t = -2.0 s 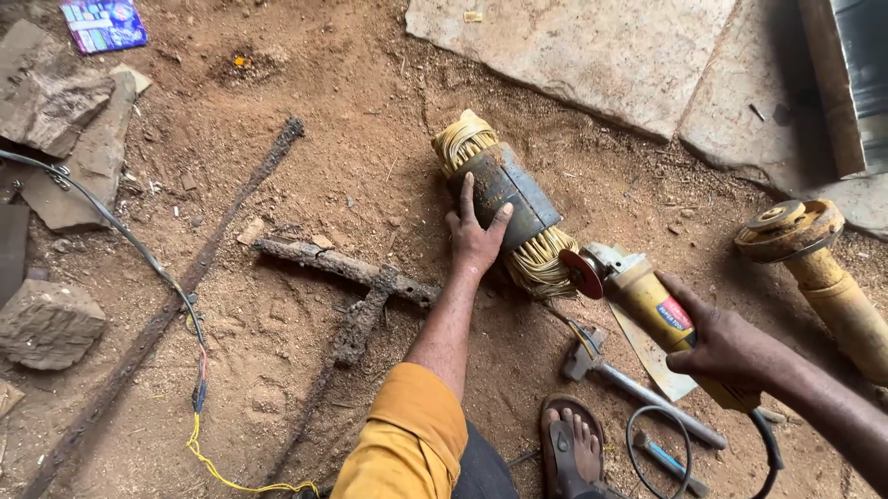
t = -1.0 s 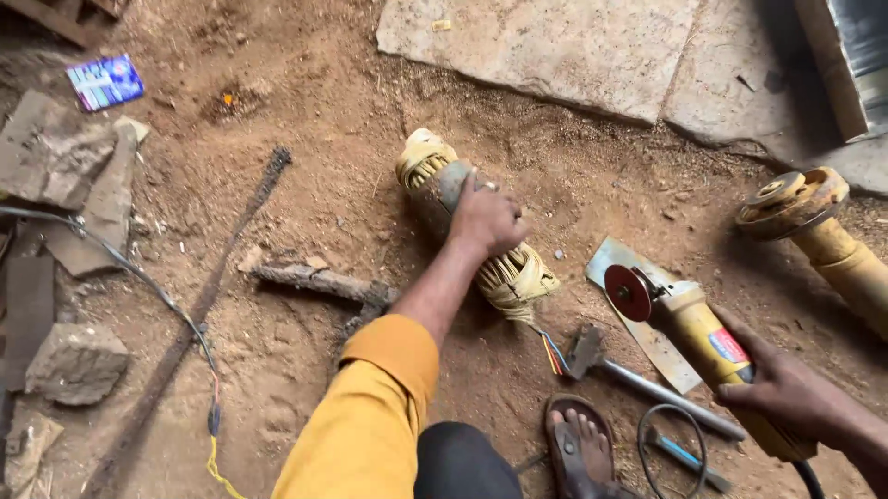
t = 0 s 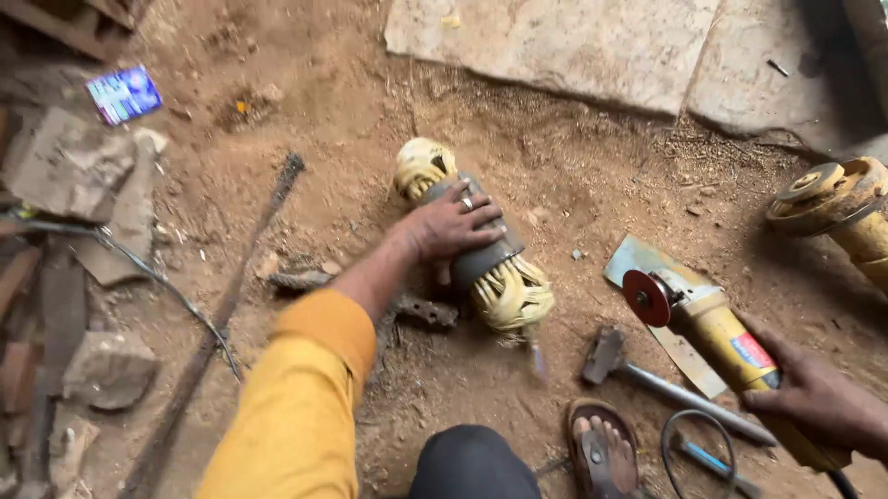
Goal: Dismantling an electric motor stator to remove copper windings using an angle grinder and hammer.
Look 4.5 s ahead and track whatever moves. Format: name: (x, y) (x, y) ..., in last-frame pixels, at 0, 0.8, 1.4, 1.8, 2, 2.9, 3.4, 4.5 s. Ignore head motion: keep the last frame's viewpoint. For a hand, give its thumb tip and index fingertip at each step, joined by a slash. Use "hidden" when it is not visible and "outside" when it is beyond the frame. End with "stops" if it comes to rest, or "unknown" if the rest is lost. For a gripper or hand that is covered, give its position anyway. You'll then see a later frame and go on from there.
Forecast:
motor stator with cream windings: (469, 233) (457, 233) stops
yellow angle grinder with red disc: (727, 347) (670, 282) (650, 271) (647, 272) (647, 274) (642, 272) (644, 272) (636, 278)
left hand: (435, 288)/(508, 234) (470, 286)/(486, 217) (478, 280)/(489, 216) stops
right hand: (747, 400)/(754, 322) (699, 330)/(662, 238) (678, 318)/(643, 225) (676, 321)/(645, 231) (675, 323)/(646, 233) (667, 321)/(641, 229) (671, 320)/(643, 231) (667, 327)/(640, 241)

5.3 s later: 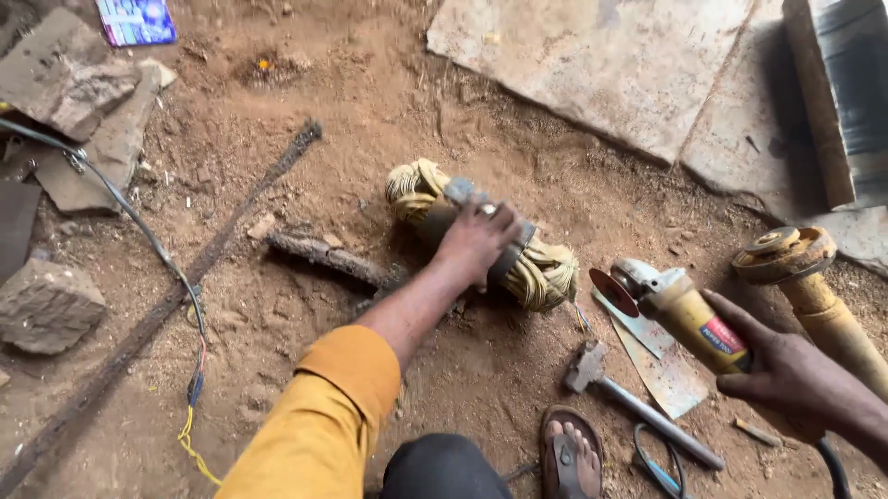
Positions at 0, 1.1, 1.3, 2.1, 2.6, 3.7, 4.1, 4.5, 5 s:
motor stator with cream windings: (479, 236) (476, 239) (475, 229) (482, 233) (482, 233) (483, 223) (472, 221) (471, 215) (474, 214)
yellow angle grinder with red disc: (699, 326) (709, 342) (714, 349) (725, 348) (787, 366) (676, 332) (684, 322) stops
left hand: (481, 274)/(524, 207) (540, 300)/(531, 234) (556, 273)/(542, 235) (746, 476)/(727, 420) (806, 477)/(733, 396) (498, 276)/(511, 217) (477, 271)/(513, 195) (480, 264)/(511, 198) (482, 269)/(506, 207)
right hand: (723, 382)/(717, 293) (730, 398)/(729, 313) (728, 407)/(737, 324) (721, 381)/(747, 332) (772, 405)/(769, 357) (693, 357)/(702, 328) (581, 266)/(578, 261) (549, 256)/(546, 272) (561, 254)/(551, 256)

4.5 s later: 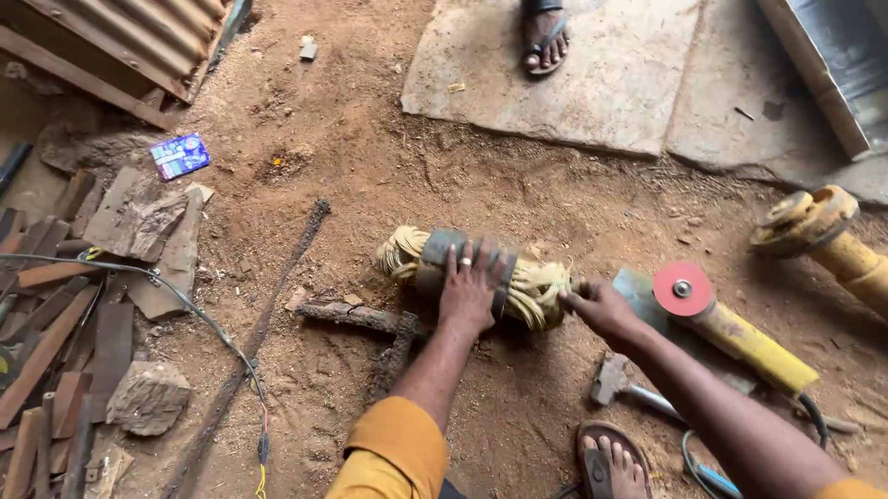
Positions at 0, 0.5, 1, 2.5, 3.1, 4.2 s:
left hand: (493, 316)/(504, 249) (495, 321)/(500, 259) (495, 321)/(498, 255) (490, 312)/(499, 252) (576, 336)/(546, 310) (555, 351)/(553, 357)
right hand: (560, 295)/(563, 310) (574, 288)/(566, 292) (570, 291)/(576, 294) (554, 306)/(552, 316) (566, 317)/(564, 322) (567, 318)/(569, 321)

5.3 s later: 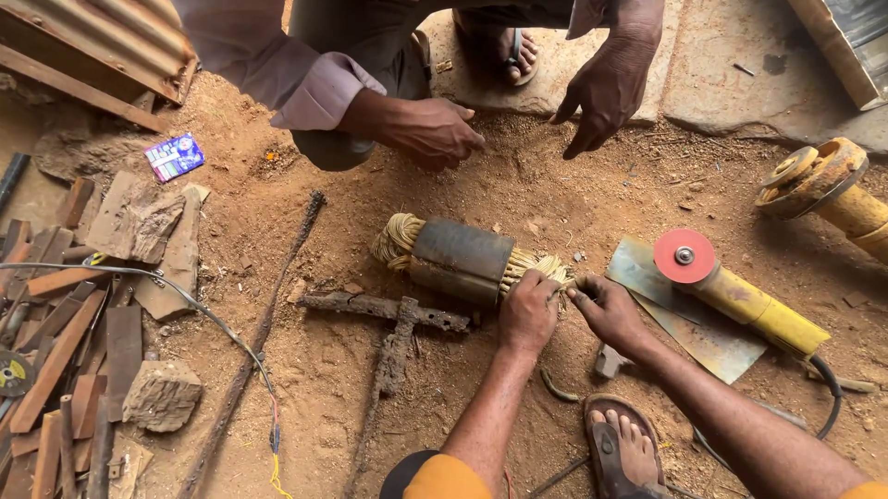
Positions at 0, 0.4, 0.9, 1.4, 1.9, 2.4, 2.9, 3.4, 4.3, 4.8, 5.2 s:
motor stator with cream windings: (463, 262) (463, 262) (460, 262) (462, 265) (465, 264) (462, 266) (458, 264) (461, 254) (463, 227) stops
bunch of cut cream winding wires: hidden hidden hidden hidden hidden hidden hidden hidden (624, 173) (609, 90) (620, 37)
left hand: (558, 297)/(557, 288) (556, 292)/(552, 289) (545, 299)/(536, 296) (543, 307)/(535, 305) (554, 312)/(538, 307) (537, 305)/(534, 296) (536, 312)/(531, 311) (527, 332)/(530, 346) (551, 263)/(530, 258) (539, 269)/(527, 271) (542, 275)/(530, 277)
right hand: (570, 292)/(570, 293) (567, 297)/(567, 289) (565, 294)/(561, 290) (574, 299)/(582, 277) (561, 290)/(560, 277) (555, 303)/(545, 292) (553, 302)/(556, 290) (586, 268)/(586, 263) (630, 182)/(623, 182) (624, 104)/(622, 94) (582, 233)/(575, 230)

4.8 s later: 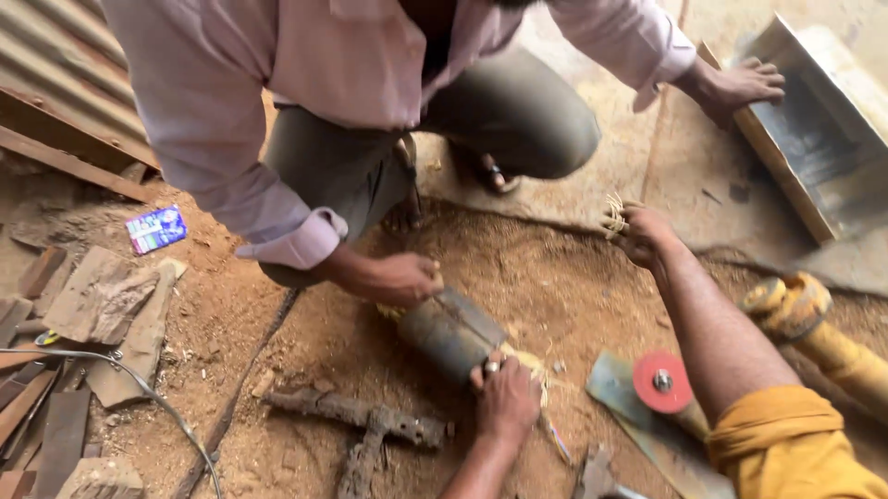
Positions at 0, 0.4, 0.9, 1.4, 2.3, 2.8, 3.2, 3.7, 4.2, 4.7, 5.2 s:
bunch of cut cream winding wires: (613, 216) (635, 194) stops
bunch of cut cream winding wires: hidden hidden hidden (555, 385) (583, 386) (635, 200) (624, 193) stops
left hand: (541, 379)/(528, 379) (544, 385)/(531, 384) (540, 380)/(529, 385) (541, 390)/(533, 382) (543, 393)/(530, 375) (533, 385)/(529, 388) (543, 403)/(533, 403) (538, 390)/(534, 394) (542, 387)/(535, 388) (534, 398)/(538, 386) (543, 407)/(540, 388)
right hand: (623, 213)/(620, 203) (584, 341)/(576, 336) (556, 392)/(542, 365) (565, 391)/(567, 391) (592, 388)/(597, 409) (641, 211)/(637, 211) (662, 190)/(659, 171) (567, 396)/(554, 374) (558, 396)/(552, 368) (561, 404)/(554, 384) (561, 397)/(556, 384)

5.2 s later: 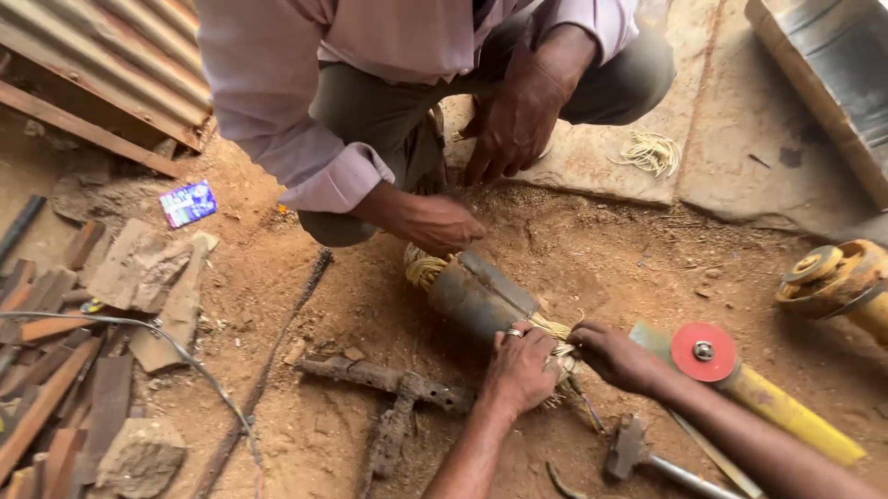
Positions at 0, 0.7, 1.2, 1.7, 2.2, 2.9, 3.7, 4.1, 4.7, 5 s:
left hand: (557, 364)/(554, 347) (552, 362)/(554, 347) (561, 359)/(556, 348) (569, 367)/(574, 346) (560, 347)/(567, 342) (541, 341)/(547, 356) (536, 334)/(544, 334) (535, 307)/(537, 307) (568, 379)/(546, 355) (549, 377)/(546, 362)
right hand: (574, 356)/(569, 345) (572, 366)/(571, 354) (570, 364)/(574, 346) (588, 363)/(582, 349) (588, 364)/(594, 353) (586, 348)/(581, 357) (580, 364)/(575, 362) (606, 320)/(578, 322) (586, 354)/(578, 329) (572, 372)/(563, 350)

